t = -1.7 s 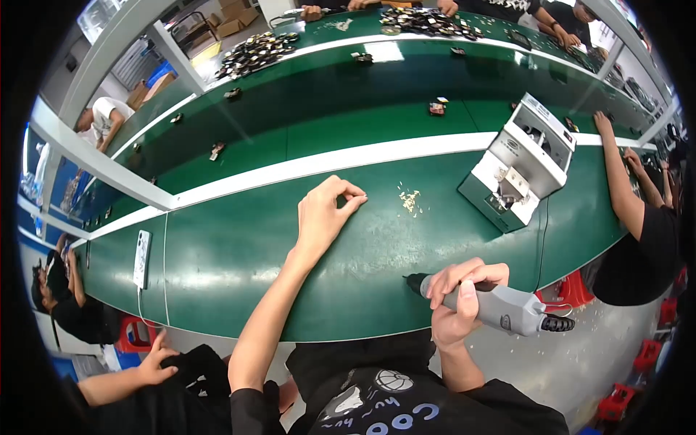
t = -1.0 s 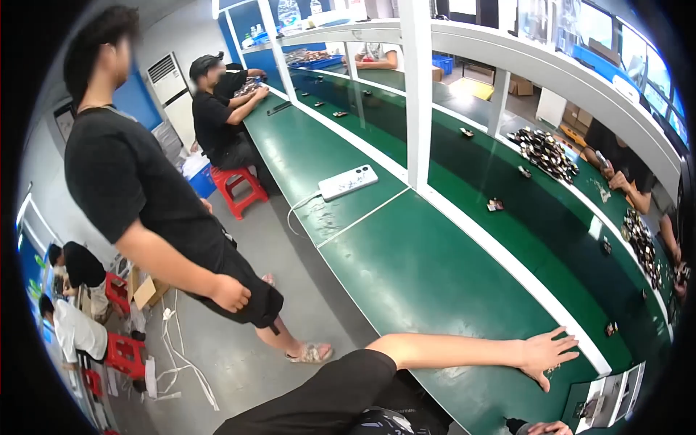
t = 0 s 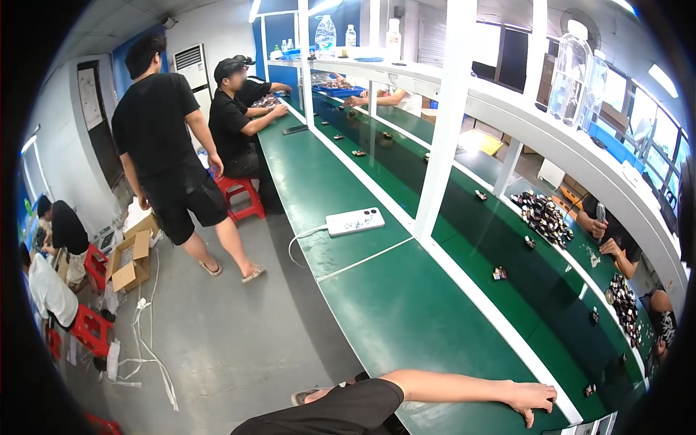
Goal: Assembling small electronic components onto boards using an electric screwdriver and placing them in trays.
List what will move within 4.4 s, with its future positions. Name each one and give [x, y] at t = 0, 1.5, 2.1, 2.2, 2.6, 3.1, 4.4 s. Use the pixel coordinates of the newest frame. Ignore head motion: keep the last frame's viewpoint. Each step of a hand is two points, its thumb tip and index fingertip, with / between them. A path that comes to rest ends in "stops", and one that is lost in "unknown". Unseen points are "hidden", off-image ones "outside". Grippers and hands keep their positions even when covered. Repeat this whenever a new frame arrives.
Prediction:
gray electric screwdriver: hidden hidden hidden outside [557, 429] [553, 418] outside
small red circuit board in black case: [499, 273] [487, 373] [496, 404] [496, 403] [494, 400] [494, 399] hidden
left hand: [529, 427]/[548, 410] [462, 372]/[482, 370] [467, 400]/[484, 403] [468, 403]/[484, 405] [467, 407]/[482, 407] [467, 409]/[480, 405] [510, 349]/[514, 344]

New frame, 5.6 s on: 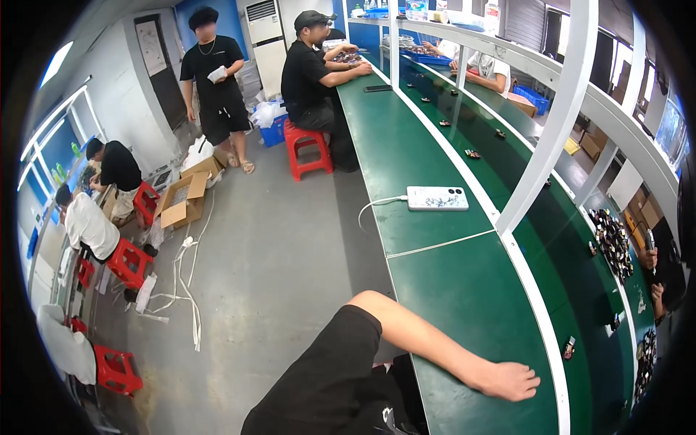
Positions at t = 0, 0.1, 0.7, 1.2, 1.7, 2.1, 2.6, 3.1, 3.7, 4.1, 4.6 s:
clear plastic tub of brass screws: [216, 73] [216, 73] [216, 73] [216, 177] [369, 326] [513, 387] [508, 375] [551, 390] outside outside outside
left hand: [510, 391]/[524, 384] [498, 413]/[515, 406] outside/[519, 429] [230, 170]/[207, 168] [378, 367]/[352, 370] [467, 413]/[460, 403] [449, 396]/[452, 396] [473, 388]/[474, 371] [424, 397]/[442, 384] outside outside

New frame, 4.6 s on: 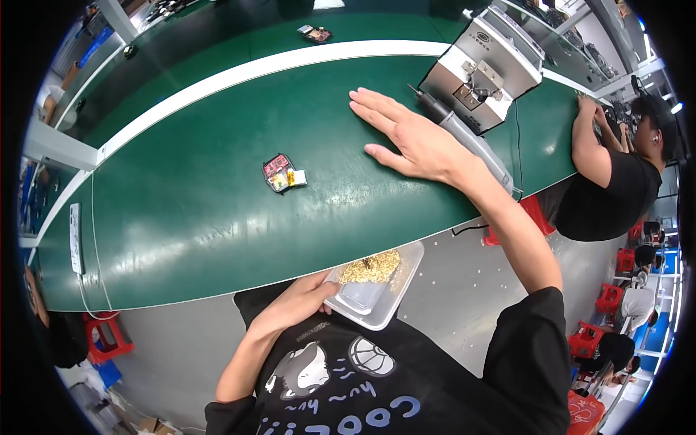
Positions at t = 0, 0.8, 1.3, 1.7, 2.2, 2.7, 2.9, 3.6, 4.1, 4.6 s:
clear plastic tub of brass screws: [372, 281] [366, 285] [392, 285] [382, 290] [395, 293] [424, 302] [287, 253] [147, 251] [152, 239] [64, 204]
empty clear plastic tub: hidden hidden hidden hidden hidden [414, 305] [273, 262] [149, 257] [155, 246] [160, 235]
left hand: [335, 290]/[347, 271] [327, 257]/[328, 248] [350, 283]/[353, 266] [350, 287]/[358, 265] [375, 294]/[389, 266] [370, 367]/[387, 248] [311, 378]/[179, 220] [185, 295]/[112, 236] [184, 287]/[115, 232] [190, 280]/[123, 223]
right hand: [371, 150]/[360, 106] [402, 301]/[388, 261] [366, 157]/[358, 96] [406, 289]/[375, 219] [421, 321]/[419, 280] [438, 347]/[433, 336] [343, 322]/[316, 298] [180, 280]/[166, 278] [196, 281]/[168, 271] [72, 240]/[41, 223]

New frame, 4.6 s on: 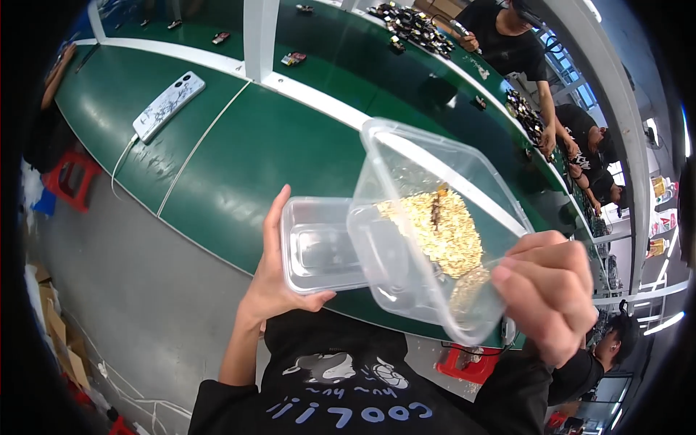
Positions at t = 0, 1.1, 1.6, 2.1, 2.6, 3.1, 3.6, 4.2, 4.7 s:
gray electric screwdriver: [509, 330] [509, 330] [509, 330] [514, 305] [492, 314] [530, 317] [522, 325] [574, 319] [579, 284]
clear plastic tub of brass screws: [437, 231] [629, 70] [638, 97] [638, 97] [638, 97] hidden hidden hidden hidden
small red circuit board in black case: [505, 214] [505, 214] [505, 214] [505, 214] [516, 224] [488, 212] [459, 193] [514, 203] [514, 203]
right hand: [482, 294]/[491, 272] [634, 72]/[632, 66] [675, 171]/[675, 164] [519, 320]/[527, 318] [493, 327]/[502, 328] [509, 311]/[542, 325] [514, 304]/[525, 307] [585, 315]/[580, 309] [588, 266]/[581, 269]

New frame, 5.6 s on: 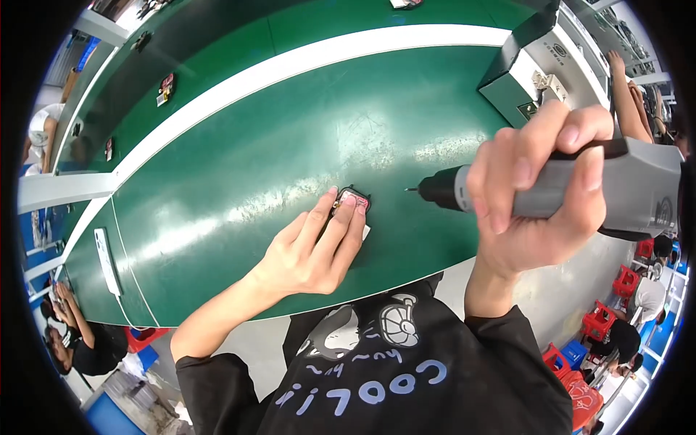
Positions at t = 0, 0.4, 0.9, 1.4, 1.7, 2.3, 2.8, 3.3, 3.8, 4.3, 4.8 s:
gray electric screwdriver: [555, 187] [503, 199] [492, 199] [486, 235] [516, 268] hidden [660, 102] [593, 166] [518, 168] [501, 169] [501, 180]
small red circuit board in black case: [352, 203] [348, 206] [348, 206] [344, 205] [335, 182] [343, 12] stops
small red circuit board in black case: [165, 88] [165, 88] [165, 88] [165, 88] [165, 88] [206, 53] [333, 166] [354, 193] [347, 193] stops
left hand: [343, 224]/[354, 207] [344, 227]/[349, 212] [344, 229]/[351, 215] [346, 233]/[348, 215] [337, 200]/[350, 181] [206, 70]/[207, 43] [312, 193]/[322, 151] [338, 216]/[355, 188] [343, 216]/[349, 206] [344, 214]/[346, 207] [347, 208]/[345, 209]
right hand: [606, 159]/[572, 137] [486, 162]/[466, 150] [460, 170]/[451, 158] [403, 214]/[445, 199] [496, 239]/[509, 216] unknown

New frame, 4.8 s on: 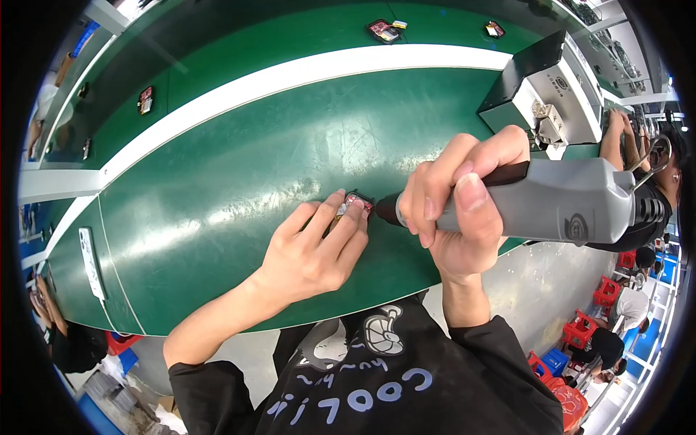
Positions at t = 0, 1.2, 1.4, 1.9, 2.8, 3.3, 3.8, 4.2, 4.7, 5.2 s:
gray electric screwdriver: [511, 202] [373, 247] [521, 233] [655, 142] [602, 200] [563, 201] [527, 216] [494, 218] [484, 224] [473, 253]
small red circuit board in black case: [356, 206] [364, 158] [366, 146] [359, 19] stops
small red circuit board in black case: [87, 147] [87, 147] [87, 147] [173, 80] [353, 182] [350, 191] [339, 210] [330, 211] [327, 213] [311, 213]
left hand: [351, 221]/[350, 222] [321, 243]/[333, 228] [294, 153]/[307, 142] [175, 77]/[166, 63] [318, 201]/[335, 169] [326, 214]/[345, 183] [337, 233]/[346, 217] [338, 231]/[344, 217] [338, 235]/[347, 218] [342, 234]/[350, 216]
right hand: [466, 172]/[471, 166] [343, 255]/[377, 224] [500, 219]/[513, 200] [647, 106]/[635, 116] [600, 172]/[583, 173] [566, 174]/[541, 168] [538, 185]/[526, 175] [481, 192]/[483, 169] [453, 195]/[455, 179] [418, 231]/[446, 203]

